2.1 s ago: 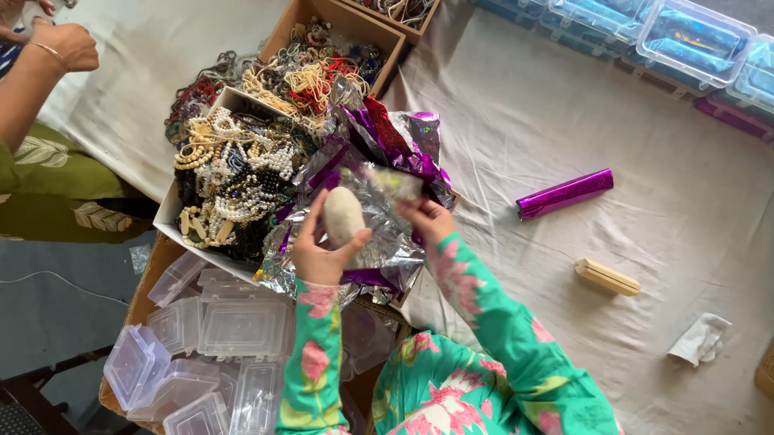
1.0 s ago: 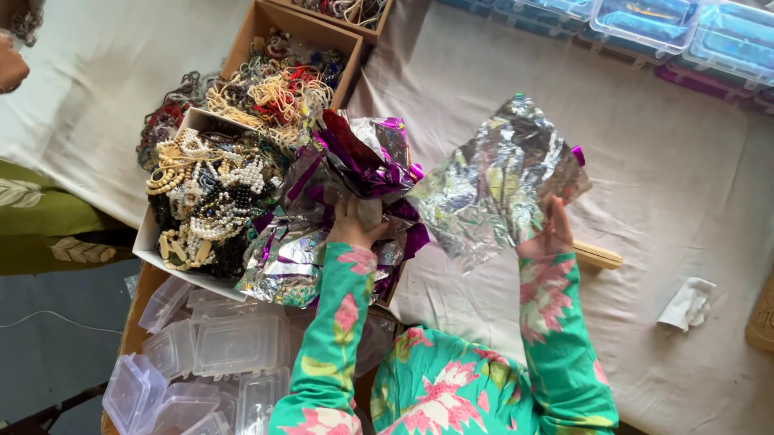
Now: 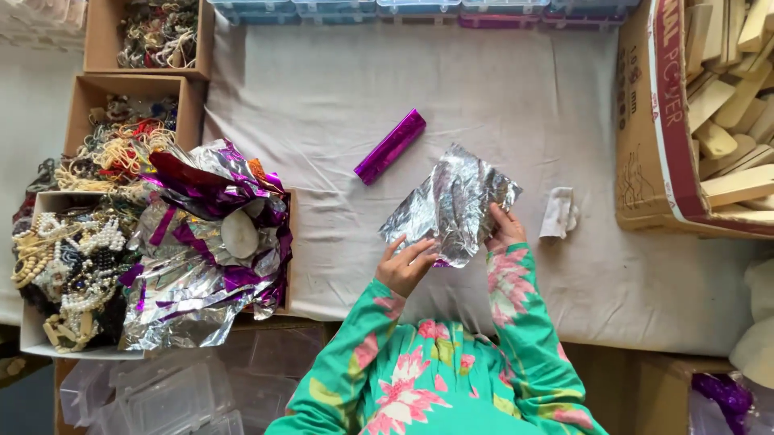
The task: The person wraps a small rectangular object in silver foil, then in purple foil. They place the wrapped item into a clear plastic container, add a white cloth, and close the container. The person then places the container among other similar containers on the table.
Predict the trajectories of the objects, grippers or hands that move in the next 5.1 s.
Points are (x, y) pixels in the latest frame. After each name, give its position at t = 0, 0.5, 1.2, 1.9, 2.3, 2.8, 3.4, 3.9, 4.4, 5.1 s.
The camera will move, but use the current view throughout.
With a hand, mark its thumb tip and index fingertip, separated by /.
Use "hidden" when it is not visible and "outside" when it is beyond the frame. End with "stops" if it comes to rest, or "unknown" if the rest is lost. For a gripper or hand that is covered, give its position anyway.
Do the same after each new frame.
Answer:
silver and purple foil sheet: (451, 205) (412, 202) (378, 206) (408, 209) (453, 192) (468, 181) stops
small stack of wooden blocks: (456, 197) (463, 200) (457, 200) (477, 205) (470, 207) (461, 203) (460, 217) (463, 215) stops
left hand: (431, 260)/(432, 256) (427, 253)/(424, 243) (427, 245)/(423, 226) (446, 249)/(444, 228) (484, 258)/(487, 237) (444, 246)/(444, 237) (441, 231)/(433, 203) (445, 225)/(445, 203) stops
right hand: (496, 205)/(492, 194) (485, 210)/(489, 195) (462, 212)/(457, 188) (477, 219)/(478, 197) (471, 224)/(473, 200) (463, 222)/(466, 199) (468, 228)/(460, 204) (471, 229)/(466, 204) (479, 227)/(477, 197) (480, 228)/(479, 197)

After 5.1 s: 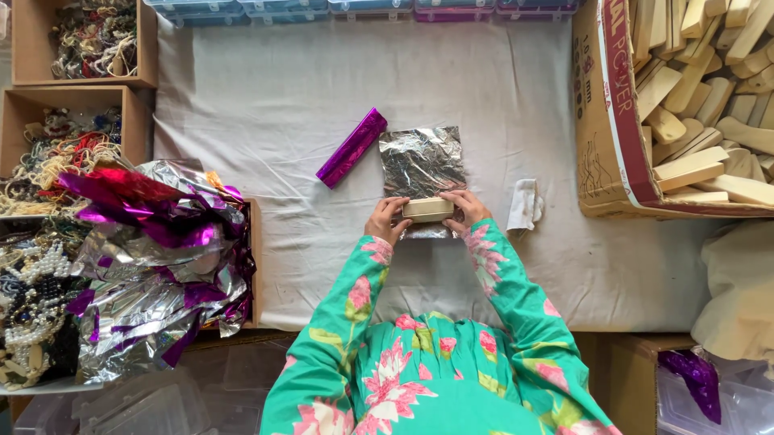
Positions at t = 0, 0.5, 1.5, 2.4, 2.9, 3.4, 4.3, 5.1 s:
silver and purple foil sheet: (423, 179) (423, 179) (425, 173) (423, 170) stops
left hand: (411, 223)/(408, 198) (418, 220)/(409, 197) (419, 220)/(422, 201) (426, 222)/(422, 199) (419, 220)/(422, 195) (417, 219)/(418, 195) (411, 206)/(415, 177) (414, 205)/(402, 186)
right hand: (445, 223)/(441, 193) (445, 222)/(442, 193) (442, 217)/(442, 192) (435, 220)/(427, 193) (450, 228)/(475, 184) (432, 218)/(426, 193) (433, 205)/(425, 175) (429, 205)/(430, 181)

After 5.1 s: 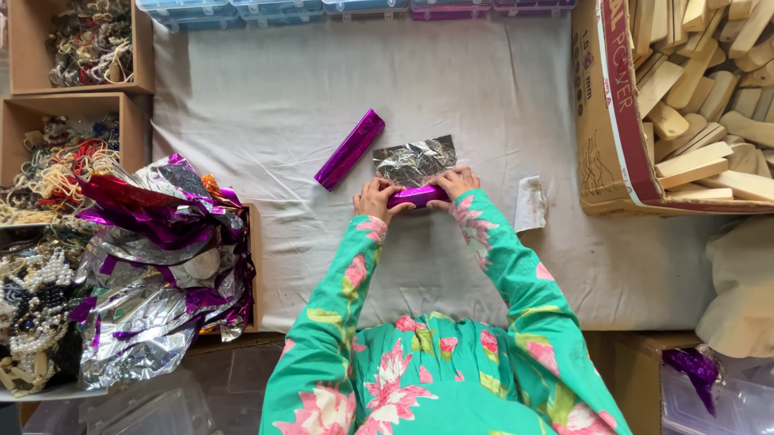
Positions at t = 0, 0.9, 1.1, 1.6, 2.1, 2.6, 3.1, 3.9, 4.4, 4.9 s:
silver and purple foil sheet: (416, 174) (418, 174) (417, 175) (419, 182) (418, 185) (417, 189) (422, 187) (420, 188) (424, 191) (423, 196)
left hand: (413, 209)/(401, 190) (419, 205)/(413, 180) (417, 209)/(418, 185) (417, 210)/(416, 187) (413, 216)/(416, 189) (412, 208)/(406, 192) (422, 205)/(402, 160) (425, 207)/(409, 173) (420, 207)/(414, 191) (417, 205)/(414, 195)

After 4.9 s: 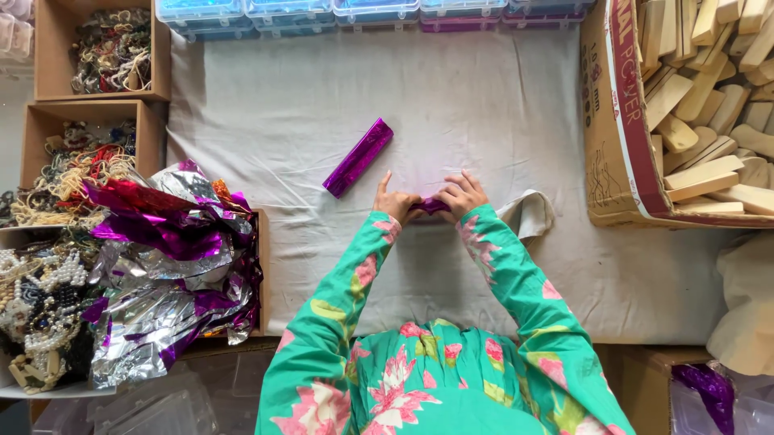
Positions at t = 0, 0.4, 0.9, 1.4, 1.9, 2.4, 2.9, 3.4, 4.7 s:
silver and purple foil sheet: (429, 204) (427, 203) (426, 201) (428, 203) (421, 205) (397, 185) (395, 180) (397, 180) (380, 166)
left hand: (424, 214)/(421, 203) (427, 211)/(423, 192) (421, 217)/(421, 195) (409, 206)/(419, 194) (411, 216)/(411, 199) (390, 212)/(381, 187) (390, 202)/(379, 179) (391, 207)/(379, 181) (371, 180)/(358, 171)
right hand: (439, 213)/(434, 191) (436, 211)/(435, 195) (434, 206)/(436, 193) (434, 206)/(439, 196) (443, 200)/(451, 180) (448, 213)/(451, 202) stops

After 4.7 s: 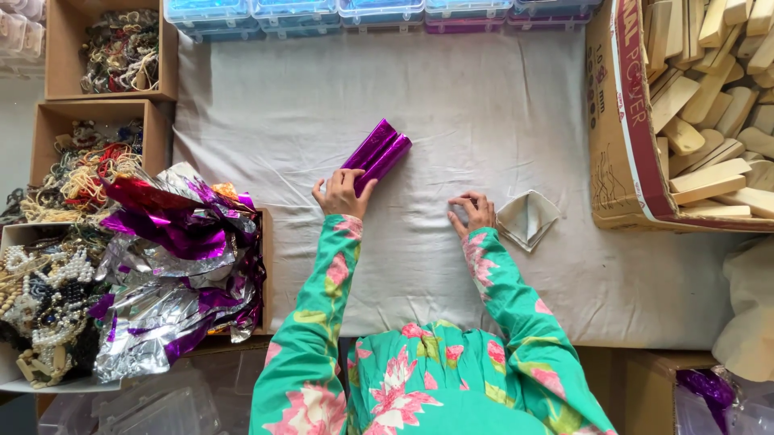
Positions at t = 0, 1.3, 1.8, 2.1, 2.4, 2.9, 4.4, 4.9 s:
small white cloth: (528, 219) (452, 237) (442, 230) (431, 241) (437, 236) (436, 240) (455, 232) (456, 240)
left hand: (372, 180)/(359, 171) (438, 237)/(437, 230) (448, 246)/(446, 227) (427, 220)/(423, 203) (432, 230)/(425, 214) (428, 231)/(427, 227) (259, 392)/(220, 392) outside
right hand: (450, 215)/(451, 203) (466, 223)/(457, 219) (466, 225)/(443, 226) (441, 250)/(441, 230) (447, 243)/(444, 228) (452, 244)/(449, 232) (464, 231)/(465, 223) (463, 237)/(463, 229)

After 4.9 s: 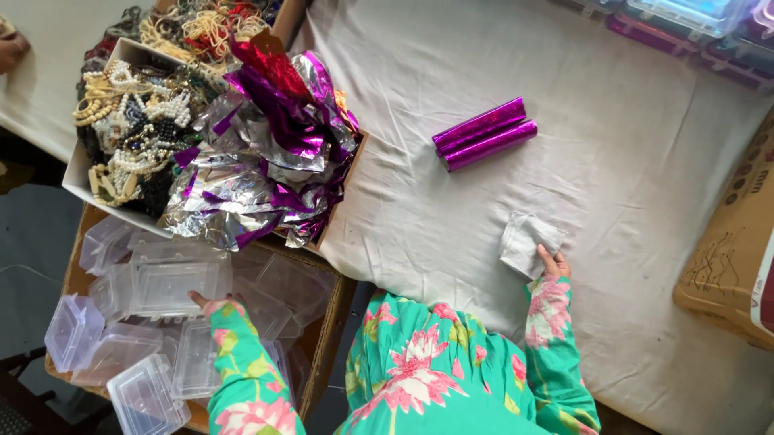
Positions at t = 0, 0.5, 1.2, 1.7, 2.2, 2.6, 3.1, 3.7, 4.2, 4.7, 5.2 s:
small white cloth: (530, 245) (529, 245) (564, 258) (586, 272) (578, 262) (614, 271) (624, 274) (539, 245) (536, 225) (550, 219) (556, 225)
clear plastic hinged container: (179, 286) (149, 295) (536, 216) (545, 209) (549, 218) (561, 244) (568, 236) (556, 225) (561, 221) (559, 213) (559, 213)
left hand: (186, 288)/(202, 299) (148, 314)/(155, 323) (487, 217)/(472, 185) (516, 213)/(498, 181) (523, 218)/(499, 184) (514, 271)/(534, 231) (536, 263)/(556, 244) (519, 175)/(507, 168) (524, 261)/(522, 218) (517, 242)/(518, 209) (516, 245)/(515, 210)
right hand: (541, 246)/(544, 238) (542, 247)/(544, 240) (577, 260)/(580, 253) (600, 274)/(603, 270) (585, 258)/(585, 255) (610, 276)/(628, 268) (617, 280)/(629, 274) (526, 263)/(525, 246) (560, 226)/(561, 217) (514, 232)/(537, 212) (529, 240)/(544, 227)

